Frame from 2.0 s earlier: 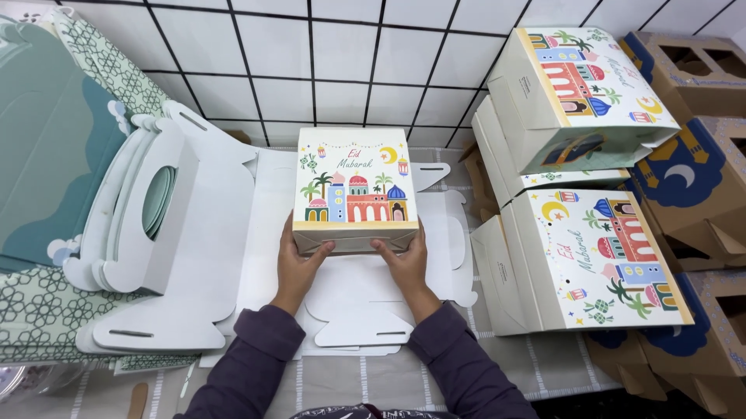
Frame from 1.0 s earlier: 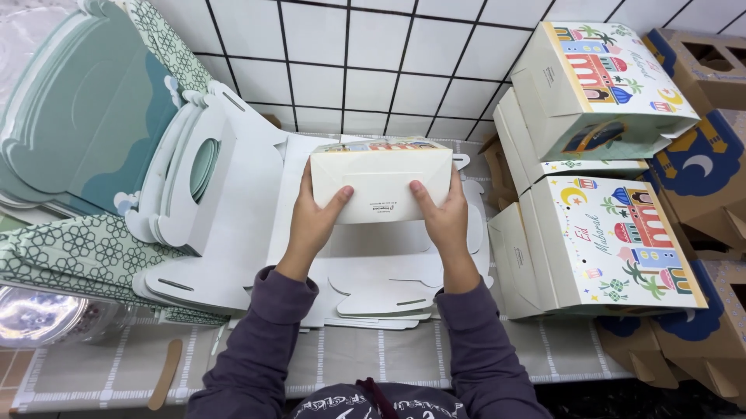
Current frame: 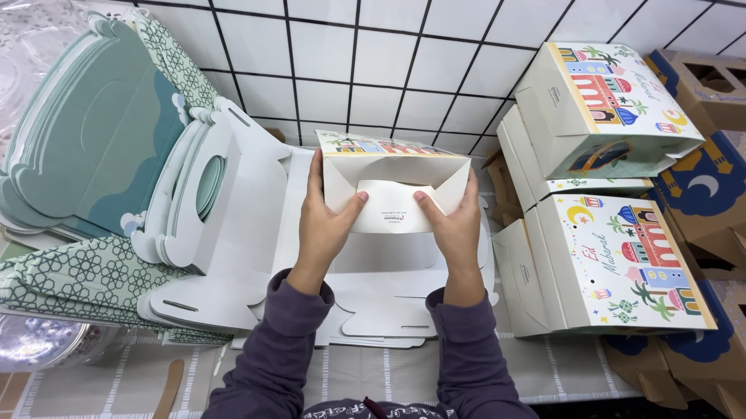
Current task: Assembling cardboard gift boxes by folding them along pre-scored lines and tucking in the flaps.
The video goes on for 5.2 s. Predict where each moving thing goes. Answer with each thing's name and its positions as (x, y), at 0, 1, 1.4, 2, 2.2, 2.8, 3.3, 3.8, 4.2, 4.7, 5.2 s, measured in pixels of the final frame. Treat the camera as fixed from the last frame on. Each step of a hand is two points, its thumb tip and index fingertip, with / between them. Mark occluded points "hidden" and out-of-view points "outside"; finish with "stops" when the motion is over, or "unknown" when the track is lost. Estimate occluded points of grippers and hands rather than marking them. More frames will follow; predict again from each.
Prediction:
Eid Mubarak cardboard gift box: (393, 184) (394, 185) (392, 206) (386, 213) (372, 226) (368, 223) (382, 183) (375, 183) (377, 183) (383, 203) (383, 204)
left hand: (367, 193)/(314, 148) (381, 231)/(303, 138) (369, 266)/(342, 161) (365, 263)/(347, 171) (371, 253)/(333, 168) (349, 212)/(308, 162) (349, 205)/(330, 167) (352, 218)/(326, 166) (343, 212)/(342, 204) (347, 220)/(340, 214) (352, 233)/(349, 194)
right hand: (417, 189)/(468, 161) (427, 204)/(485, 152) (401, 269)/(463, 163) (399, 262)/(421, 182) (402, 260)/(417, 193) (414, 244)/(434, 195) (435, 214)/(444, 185) (425, 214)/(432, 198) (428, 207)/(430, 203) (444, 210)/(445, 212) (423, 219)/(438, 198)

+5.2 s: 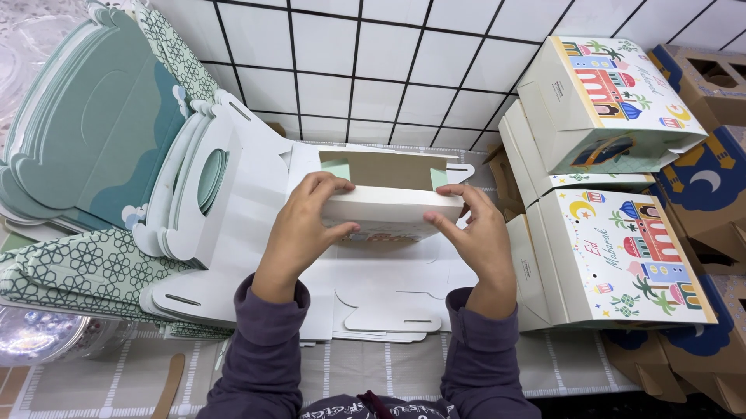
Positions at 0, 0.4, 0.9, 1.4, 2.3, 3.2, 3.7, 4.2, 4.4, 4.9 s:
left hand: (354, 228)/(351, 188) (372, 241)/(367, 211) (348, 196)/(340, 172) (350, 211)/(342, 182) (363, 227)/(353, 193) (418, 291)/(433, 231) (382, 218)/(389, 180) (350, 201)/(350, 170) (364, 210)/(356, 178) (363, 215)/(355, 181)
right hand: (425, 214)/(441, 193) (413, 234)/(428, 217) (441, 193)/(451, 177) (426, 215)/(443, 183) (408, 222)/(419, 196) (436, 214)/(427, 185) (425, 234)/(423, 218) (463, 217)/(447, 204) (471, 208)/(454, 198) (485, 186)/(459, 189)

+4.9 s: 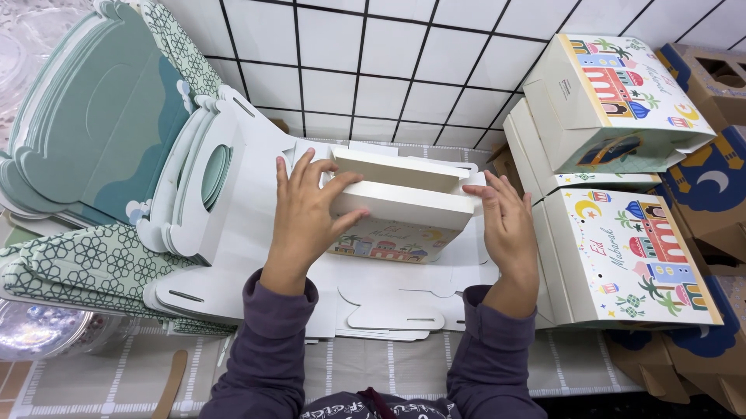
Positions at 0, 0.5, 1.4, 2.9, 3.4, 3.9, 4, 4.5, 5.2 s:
Eid Mubarak cardboard gift box: (400, 207) (398, 209) (396, 213) (394, 220) (391, 219) (386, 230) (391, 227) (412, 218) (416, 221)
left hand: (366, 213)/(359, 179) (372, 214)/(353, 191) (368, 206)/(347, 184) (395, 256)/(399, 213) (389, 230)/(387, 190) (366, 193)/(335, 140) (364, 190)/(332, 140) (371, 226)/(354, 161) (376, 234)/(361, 166)
right hand: (490, 185)/(464, 188) (439, 206)/(439, 197) (438, 210)/(443, 208) (425, 209)/(425, 199) (406, 281)/(402, 229) (448, 268)/(435, 274) (469, 236)/(455, 240) (433, 218)/(434, 200) (435, 223)/(467, 214)

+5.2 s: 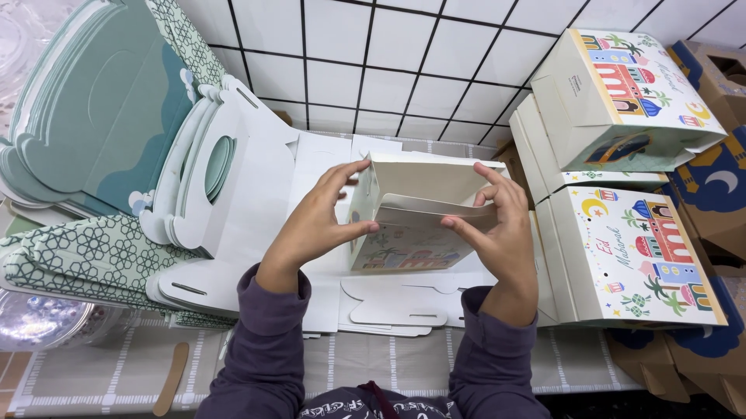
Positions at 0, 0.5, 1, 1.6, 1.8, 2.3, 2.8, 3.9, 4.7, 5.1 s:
Eid Mubarak cardboard gift box: (422, 216) (427, 225) (431, 226) (430, 227) (430, 227) (415, 215) (403, 214) (399, 205) (401, 211) (401, 222)
left hand: (382, 230)/(367, 160) (389, 267)/(387, 217) (390, 270)/(397, 211) (390, 282)/(396, 227) (396, 263)/(395, 214) (401, 249)/(390, 178) (402, 256)/(387, 213) (414, 248)/(404, 201) (417, 257)/(414, 206) (412, 271)/(414, 220)
right hand: (441, 219)/(473, 211) (446, 207)/(449, 211) (448, 225)/(446, 194) (443, 228)/(444, 188) (430, 227)/(430, 214) (423, 230)/(427, 201) (422, 228)/(417, 209) (436, 217)/(433, 199) (437, 218)/(431, 204) (471, 226)/(474, 228)

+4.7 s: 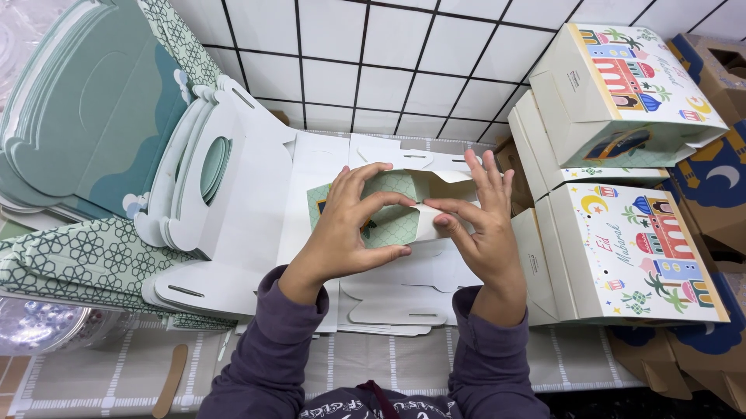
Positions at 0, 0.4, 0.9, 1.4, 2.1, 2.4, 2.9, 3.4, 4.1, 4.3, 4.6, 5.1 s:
Eid Mubarak cardboard gift box: (396, 209) (397, 221) (401, 230) (397, 227) (389, 207) (373, 206) (377, 208) (380, 213) (370, 242) (364, 237) (357, 224) (374, 219)
left hand: (413, 256)/(410, 205) (408, 270)/(410, 219) (415, 282)/(422, 227) (412, 273)/(416, 217) (312, 196)/(319, 147) (276, 186)/(285, 134) (280, 200)/(294, 138) (296, 188)/(301, 151) (307, 187)/(314, 163) (297, 183)/(298, 165) (296, 194)/(290, 175) (330, 201)/(324, 190)
right hand: (433, 217)/(427, 203) (467, 224)/(470, 226) (438, 226)/(451, 213) (430, 242)/(441, 212) (486, 241)/(500, 217) (434, 277)/(473, 195) (427, 280)/(480, 210) (427, 287)/(498, 184) (441, 278)/(471, 219) (438, 271)/(471, 223) (439, 246)/(448, 201) (439, 206)/(423, 216)

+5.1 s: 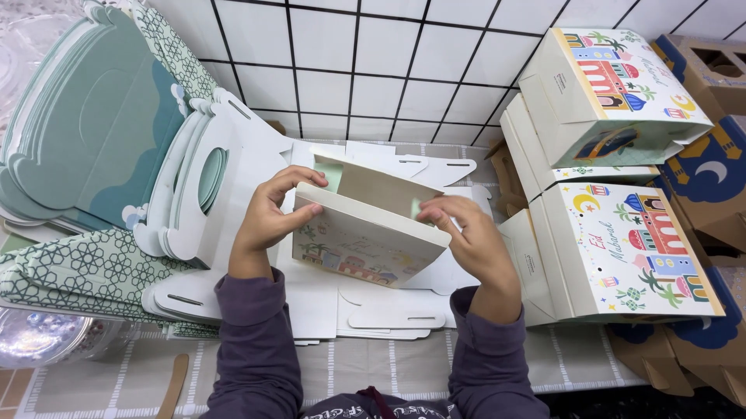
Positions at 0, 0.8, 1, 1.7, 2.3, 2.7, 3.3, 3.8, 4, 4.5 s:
Eid Mubarak cardboard gift box: (368, 223) (366, 226) (369, 223) (367, 222) (369, 211) (372, 206) (365, 209) (374, 213) stops
left hand: (324, 207)/(318, 196) (322, 200)/(319, 177) (336, 241)/(298, 142) (316, 245)/(309, 169) (309, 238)/(298, 159) (317, 229)/(292, 149) (398, 251)/(367, 196) (405, 251)/(382, 216) stops
right hand: (431, 209)/(417, 219) (417, 230)/(416, 222) (424, 230)/(421, 226) (426, 260)/(438, 201) (438, 248)/(471, 185) (443, 241)/(453, 194) (404, 224)/(404, 207) (408, 224)/(405, 212) stops

